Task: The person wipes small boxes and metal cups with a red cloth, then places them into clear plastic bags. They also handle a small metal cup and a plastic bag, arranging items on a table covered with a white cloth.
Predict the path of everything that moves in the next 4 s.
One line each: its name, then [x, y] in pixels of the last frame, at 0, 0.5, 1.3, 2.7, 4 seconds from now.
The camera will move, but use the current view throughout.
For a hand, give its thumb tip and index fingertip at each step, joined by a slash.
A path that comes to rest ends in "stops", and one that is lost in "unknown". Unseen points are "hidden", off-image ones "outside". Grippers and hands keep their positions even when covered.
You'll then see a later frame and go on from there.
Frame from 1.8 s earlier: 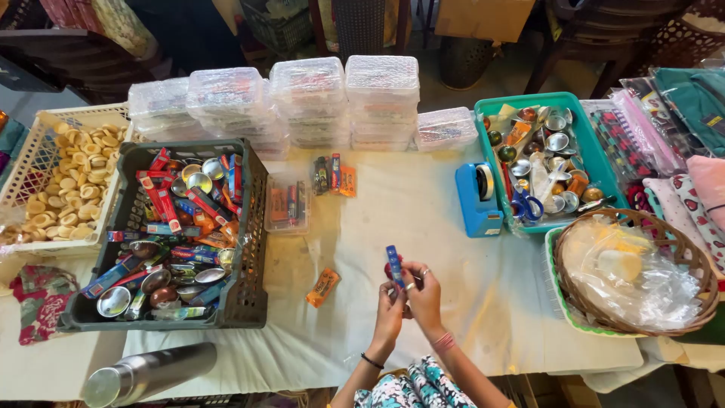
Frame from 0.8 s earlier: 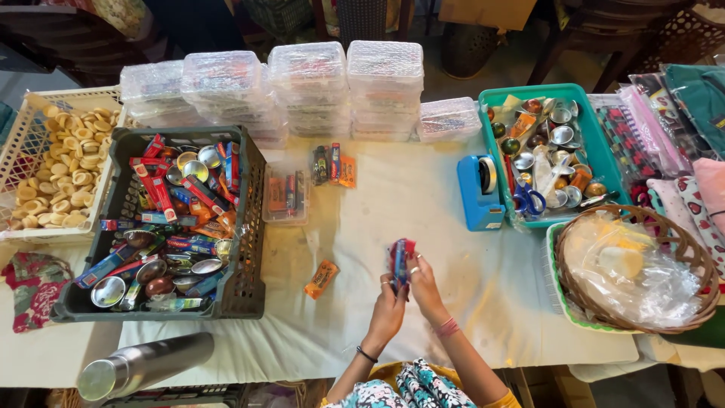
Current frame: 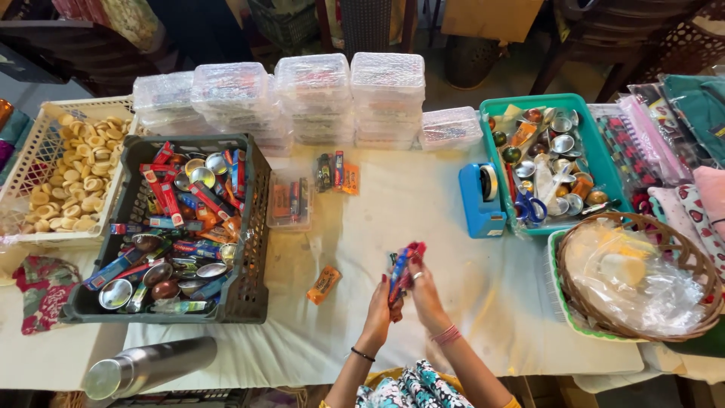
red patterned cloth: [415, 252] [387, 278] [399, 262] [419, 250] [393, 270]
small blue and red toothpaste box: [398, 273] [374, 272] [378, 277] [410, 272] [347, 285]
left hand: [382, 278]/[395, 289] [361, 275]/[387, 272] [361, 274]/[386, 261] [397, 282]/[406, 275] [385, 286]/[367, 267]
right hand: [414, 260]/[401, 255] [398, 293]/[398, 269] [398, 271]/[393, 246] [428, 255]/[419, 250] [392, 288]/[389, 268]

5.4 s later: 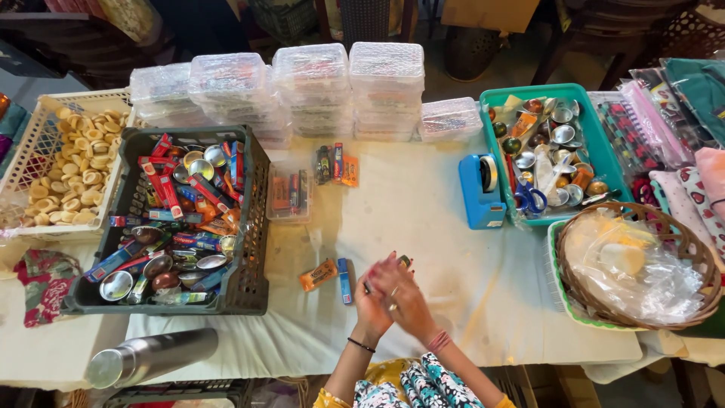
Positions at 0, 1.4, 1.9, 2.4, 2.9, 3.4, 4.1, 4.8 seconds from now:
red patterned cloth: [381, 275] [431, 239] [420, 246] [429, 248] [404, 257] [409, 256] [430, 250] [403, 264]
miniature dark green bottle: [404, 263] [423, 263] [414, 266] [421, 255] [402, 242] [406, 248] [416, 269] [400, 248]
left hand: [368, 271]/[394, 254] [406, 265]/[414, 279] [399, 267]/[404, 270] [404, 270]/[406, 282] [401, 274]/[395, 273] [395, 270]/[408, 296] [401, 267]/[410, 272] [389, 266]/[398, 272]
right hand: [384, 294]/[372, 277] [443, 233]/[434, 231] [437, 249]/[427, 242] [439, 247]/[429, 244] [415, 263]/[409, 251] [418, 253]/[399, 251] [442, 244]/[424, 247] [407, 271]/[398, 267]

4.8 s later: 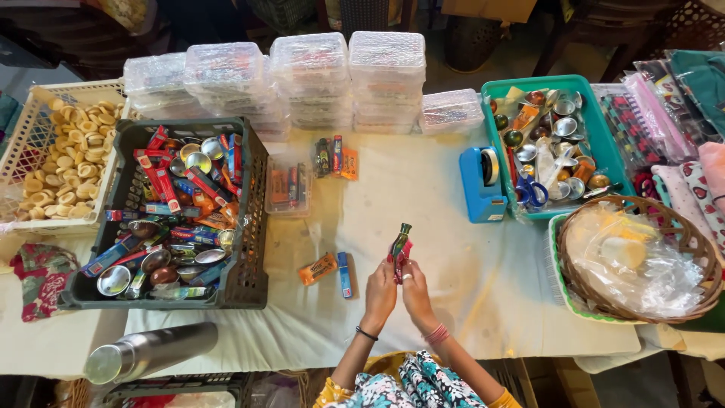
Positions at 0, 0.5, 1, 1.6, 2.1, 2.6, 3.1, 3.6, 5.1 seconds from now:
red patterned cloth: [402, 258] [400, 260] [405, 256] [398, 265] [382, 295] [420, 300] [420, 275] [426, 285] [437, 290]
miniature dark green bottle: [399, 243] [401, 238] [406, 237] [409, 247] [366, 272] [345, 254] [371, 257] stops
left hand: [388, 261]/[396, 266] [387, 256]/[404, 275] [401, 266]/[404, 280] [390, 266]/[409, 276] [345, 256]/[367, 253] [352, 260]/[330, 244] [381, 282]/[350, 255] [313, 284]/[323, 272] outside
right hand: [406, 265]/[397, 261] [408, 257]/[394, 252] [412, 248]/[417, 228] [410, 245]/[401, 235] [381, 285]/[375, 268] [419, 284]/[412, 279] [424, 275]/[429, 255] [431, 281]/[432, 267] [444, 283]/[443, 268]

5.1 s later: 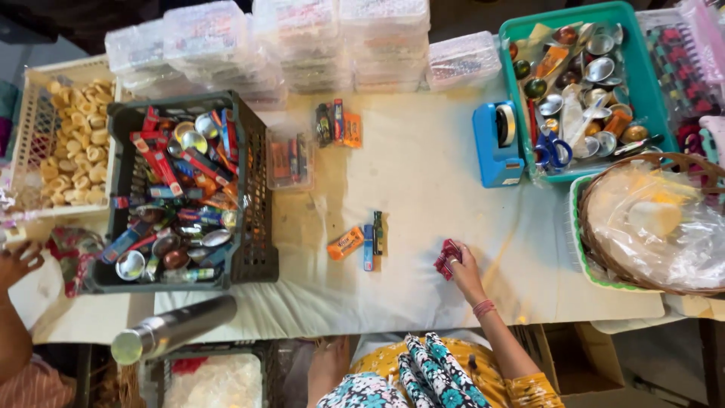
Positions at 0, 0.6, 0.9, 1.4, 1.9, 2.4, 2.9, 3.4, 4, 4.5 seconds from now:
red patterned cloth: [447, 258] [463, 253] [477, 254] stops
left hand: [356, 393]/[345, 379] [380, 274]/[367, 245] [392, 267]/[379, 239] [395, 269]/[381, 241] [396, 271]/[382, 243] [477, 259]/[471, 234] [579, 230]/[570, 221] [595, 220]/[569, 225] [590, 220]/[573, 224] [593, 228]/[573, 238]
right hand: [451, 256]/[450, 241] [466, 255]/[477, 237] [563, 223]/[570, 217] [616, 207]/[616, 213] [592, 203]/[597, 207] [629, 214]/[631, 218] [616, 218]/[623, 217] [605, 221]/[608, 215] [634, 221]/[639, 211] [613, 225]/[630, 202]

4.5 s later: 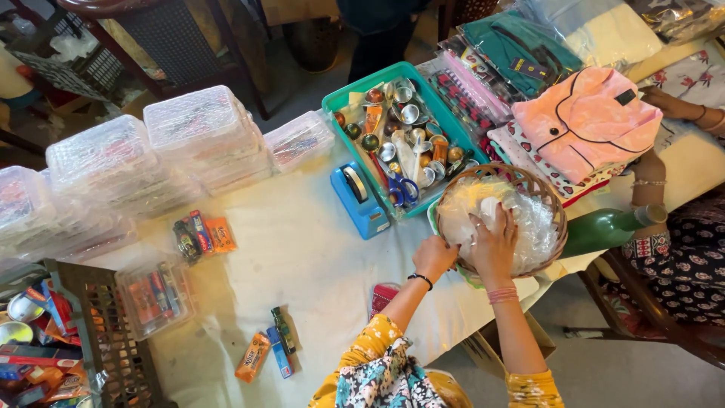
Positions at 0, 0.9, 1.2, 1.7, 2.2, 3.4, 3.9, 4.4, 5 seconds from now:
miniature dark green bottle: [283, 330] [283, 330] [283, 330] [283, 330] [298, 302] [278, 311] [270, 356] [269, 346] [268, 343]
small clear plastic bag: hidden [356, 317] [296, 286] [256, 319] [245, 323] [283, 339] [284, 360] [280, 348] [281, 344]
left hand: [460, 244]/[450, 258] [320, 319]/[328, 326] [290, 336]/[295, 336] [239, 329]/[249, 322] [261, 323]/[255, 326] [286, 329]/[293, 317] [275, 332]/[287, 322] [279, 336]/[280, 322] [280, 342]/[276, 323]
right hand: [470, 238]/[473, 216] [440, 259]/[446, 237] [332, 283]/[327, 271] [276, 288]/[268, 293] [302, 314]/[298, 298] [289, 304]/[274, 286] [274, 297]/[267, 313] [275, 318]/[273, 316] [286, 307]/[279, 298]

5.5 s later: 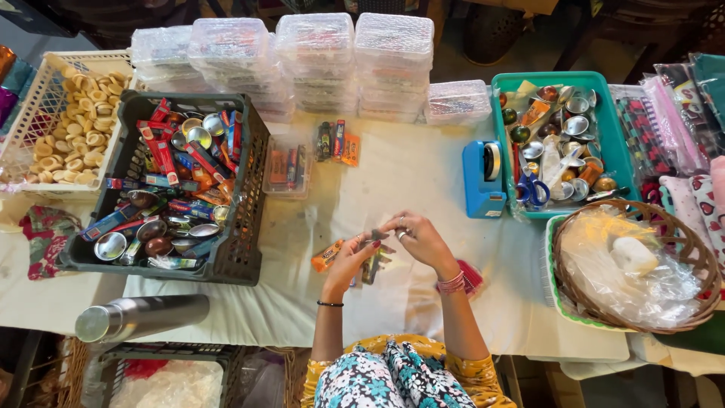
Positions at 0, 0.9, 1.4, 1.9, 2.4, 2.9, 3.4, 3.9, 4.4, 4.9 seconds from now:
small blue and red toothpaste box: hidden [366, 243] [436, 196] [419, 215] [426, 229] [404, 245] [394, 266] [333, 251] [352, 253] [361, 254]
miniature dark green bottle: [372, 261] [330, 248] [361, 249] [368, 250] [370, 251] [381, 269] [380, 272] [317, 252] [337, 252] [348, 253]
small clear plastic bag: [379, 261] [332, 239] [371, 243] [378, 248] [381, 253] [399, 265] [402, 270] [325, 234] [358, 234] [369, 233]
small orange packet: [327, 256] [327, 256] [327, 256] [327, 256] [327, 256] [327, 256] [327, 256] [349, 247] [365, 239] [377, 234]
left hand: [377, 244]/[385, 238] [338, 232]/[338, 226] [376, 237]/[376, 234] [387, 241]/[384, 238] [389, 244]/[389, 233] [393, 246]/[402, 245] [383, 238]/[401, 241] [320, 227]/[320, 222] [346, 230]/[346, 223] [357, 231]/[357, 224]
right hand: [400, 232]/[384, 227] [366, 259]/[375, 248] [462, 204]/[447, 199] [449, 215]/[439, 209] [445, 221]/[438, 217] [406, 213]/[418, 212] [394, 232]/[399, 230] [388, 220]/[390, 214] [374, 251]/[372, 231] [382, 247]/[392, 223]

